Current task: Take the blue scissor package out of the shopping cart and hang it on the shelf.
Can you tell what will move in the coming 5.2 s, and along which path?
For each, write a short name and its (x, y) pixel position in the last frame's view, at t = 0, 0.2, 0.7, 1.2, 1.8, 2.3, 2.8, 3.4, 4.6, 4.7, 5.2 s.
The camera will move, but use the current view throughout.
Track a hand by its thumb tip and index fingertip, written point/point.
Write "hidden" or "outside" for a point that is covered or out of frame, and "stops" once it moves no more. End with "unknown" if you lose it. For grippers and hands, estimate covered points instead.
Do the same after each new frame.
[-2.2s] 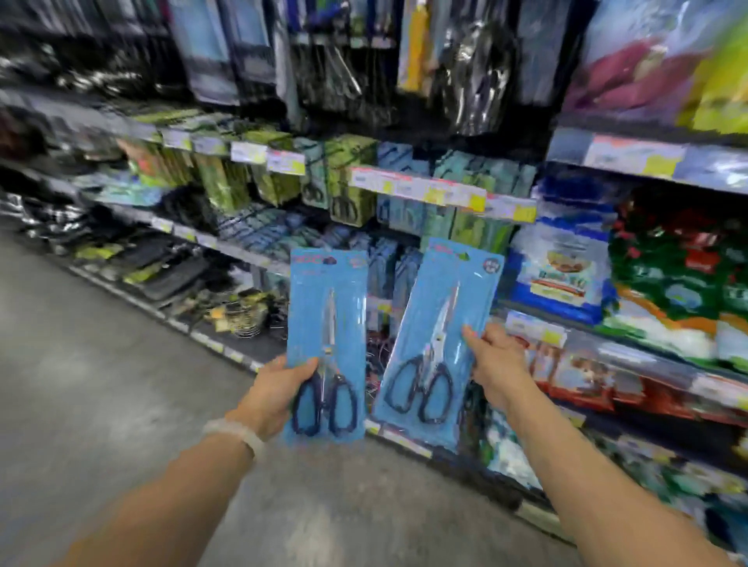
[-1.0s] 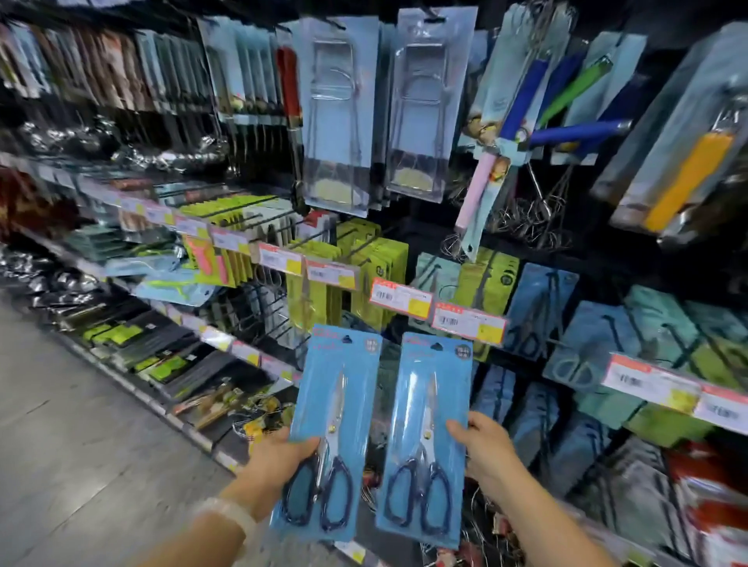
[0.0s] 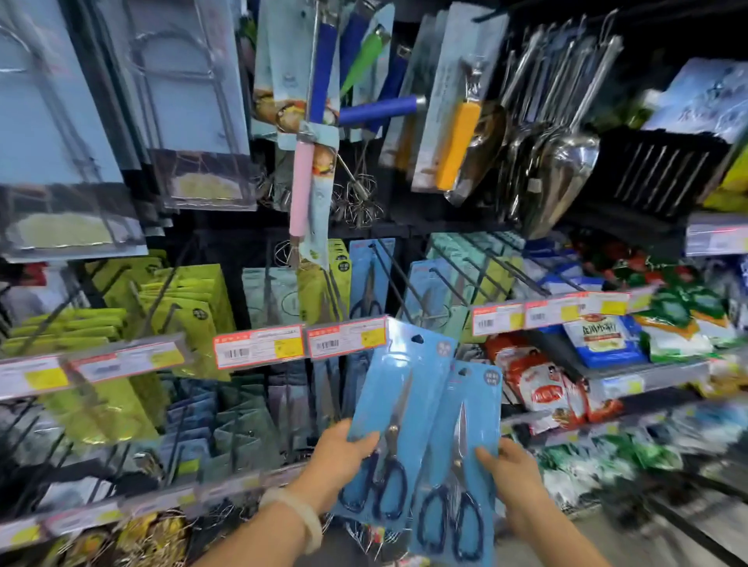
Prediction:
blue scissor package: (393, 423) (422, 407) (442, 393) (451, 389) (439, 392) (425, 335) stops
blue scissor package: (458, 462) (477, 447) (498, 428) (500, 421) (485, 418) (471, 418) (415, 414) (380, 409) (384, 406) (384, 404) (391, 394)
left hand: (377, 435)/(378, 432) (400, 417)/(399, 415) (410, 416)/(413, 415) (418, 415)/(416, 414) (406, 413)/(402, 406) (444, 400)/(435, 414) (412, 429)/(418, 423) (379, 431)/(374, 425) (384, 417)/(382, 414) (386, 415)/(387, 414) (389, 409)/(390, 406)
right hand: (479, 453)/(476, 449) (493, 438)/(489, 432) (513, 417)/(509, 413) (512, 411)/(509, 405) (496, 410)/(492, 403) (483, 406)/(478, 402) (461, 468)/(461, 477) (432, 491)/(435, 488) (444, 478)/(451, 477) (446, 477)/(452, 476) (443, 465)/(449, 466)

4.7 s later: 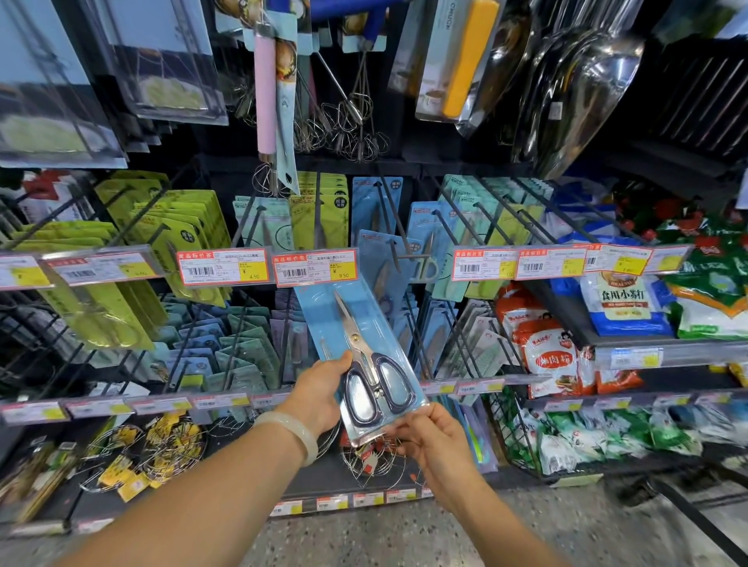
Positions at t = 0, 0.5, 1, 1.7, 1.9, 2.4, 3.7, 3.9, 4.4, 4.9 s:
blue scissor package: (354, 343) (363, 334) (367, 330) (359, 325) (360, 325) (366, 323) (368, 322) (370, 333) (401, 372) (391, 348)
left hand: (356, 355)/(358, 354) (360, 349)/(364, 347) (362, 345)/(365, 342) (356, 337)/(357, 332) (356, 336)/(356, 332) (362, 335)/(365, 329) (363, 327)/(369, 332) (362, 330)/(366, 340) (382, 348)/(386, 359) (370, 328)/(372, 339)
right hand: (404, 418)/(408, 418) (402, 407)/(407, 408) (388, 418)/(382, 408) (385, 412)/(386, 403) (389, 411)/(389, 396) (395, 401)/(394, 401) (390, 406)/(391, 387) (409, 415)/(406, 382) (416, 356)/(421, 371) (407, 334)/(417, 355)

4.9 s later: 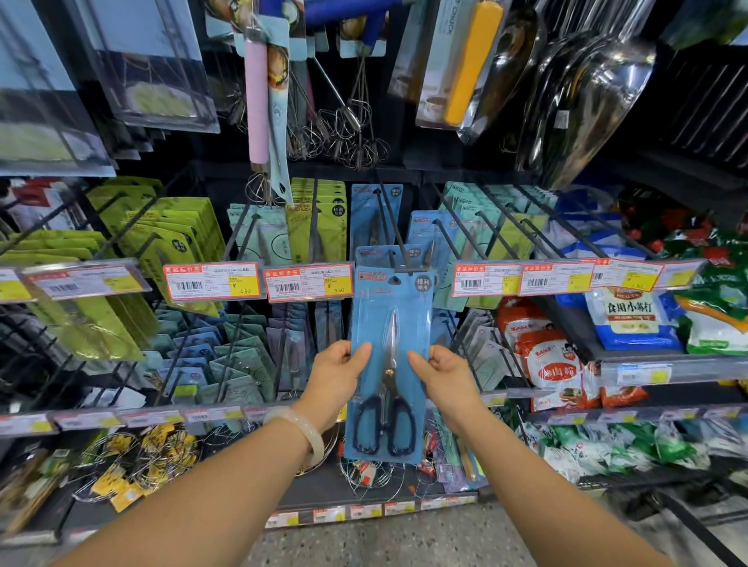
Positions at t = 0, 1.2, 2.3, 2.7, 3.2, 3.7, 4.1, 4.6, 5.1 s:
blue scissor package: (389, 364) (388, 287) stops
left hand: (367, 343)/(369, 355) (498, 407)/(497, 366) outside outside outside outside outside outside outside
right hand: (405, 349)/(416, 371) (505, 395)/(515, 392) outside outside outside outside outside outside outside

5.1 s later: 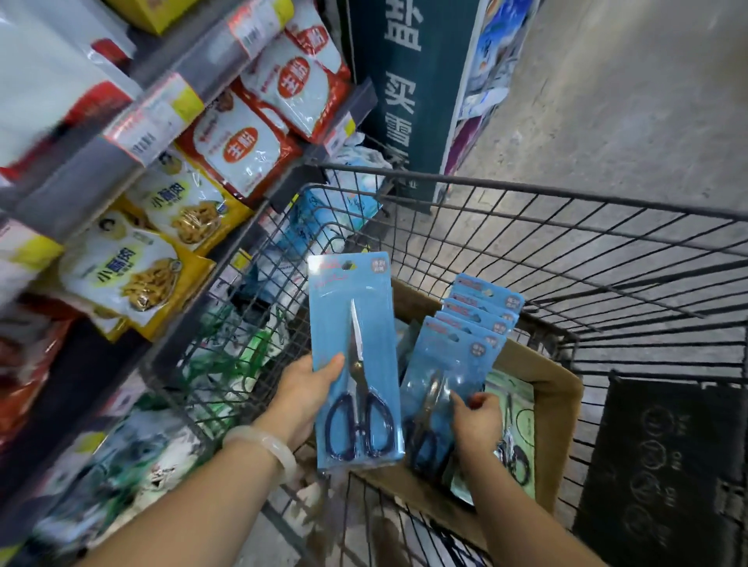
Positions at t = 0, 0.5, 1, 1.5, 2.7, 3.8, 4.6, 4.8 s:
blue scissor package: (355, 360) (266, 343) outside hidden hidden hidden hidden hidden
blue scissor package: (437, 395) (430, 329) outside hidden hidden hidden hidden hidden
left hand: (342, 357)/(347, 359) (242, 342)/(253, 340) outside unknown
right hand: (456, 394)/(469, 401) (456, 317)/(462, 340) outside unknown

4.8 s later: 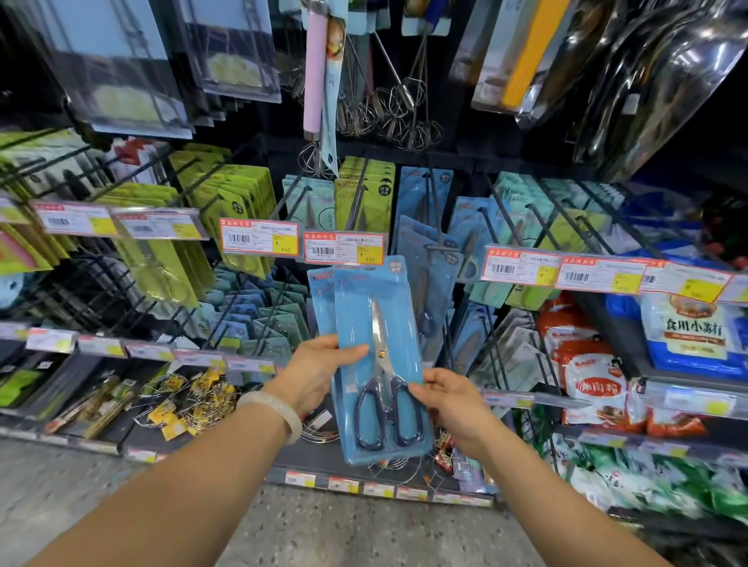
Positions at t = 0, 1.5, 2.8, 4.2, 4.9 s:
blue scissor package: (324, 321) (304, 315) (304, 333) (323, 367) (360, 364)
blue scissor package: (381, 357) (373, 333) (360, 328) (360, 324) (412, 372)
left hand: (367, 350)/(367, 343) (351, 325)/(343, 327) (337, 324)/(338, 320) (339, 321)/(342, 323) (391, 356)/(387, 361)
right hand: (406, 387)/(404, 380) (414, 414)/(415, 399) (415, 382)/(426, 382) (424, 372)/(421, 352) (430, 369)/(431, 370)

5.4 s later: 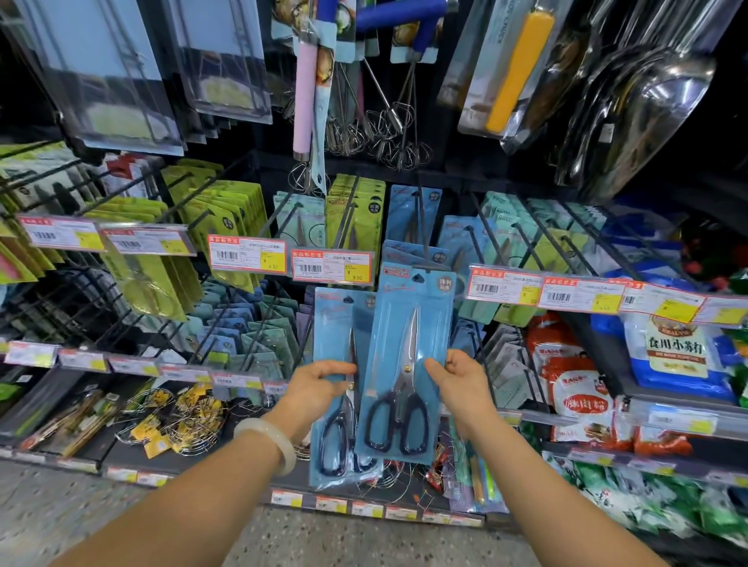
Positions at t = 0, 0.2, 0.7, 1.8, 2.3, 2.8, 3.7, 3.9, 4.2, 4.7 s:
blue scissor package: (341, 386) (331, 387) (328, 374) (326, 336) (327, 340) (331, 339) (332, 338) stops
blue scissor package: (408, 362) (407, 361) (405, 315) stops
left hand: (345, 383)/(356, 369) (314, 388)/(336, 372) (315, 368)/(285, 332) (316, 345)/(308, 329) (316, 341)/(313, 333) (321, 339)/(316, 323) (322, 337)/(311, 331) (323, 333)/(318, 324) (325, 332)/(319, 320) (318, 331)/(316, 317)
right hand: (425, 359)/(431, 368) (426, 358)/(433, 367) (402, 358)/(419, 364) (378, 409)/(380, 400) (378, 408)/(385, 407) (376, 414)/(375, 418) (369, 409)/(372, 404) (366, 422)/(373, 406) (360, 421)/(370, 397) (376, 402)/(376, 392)

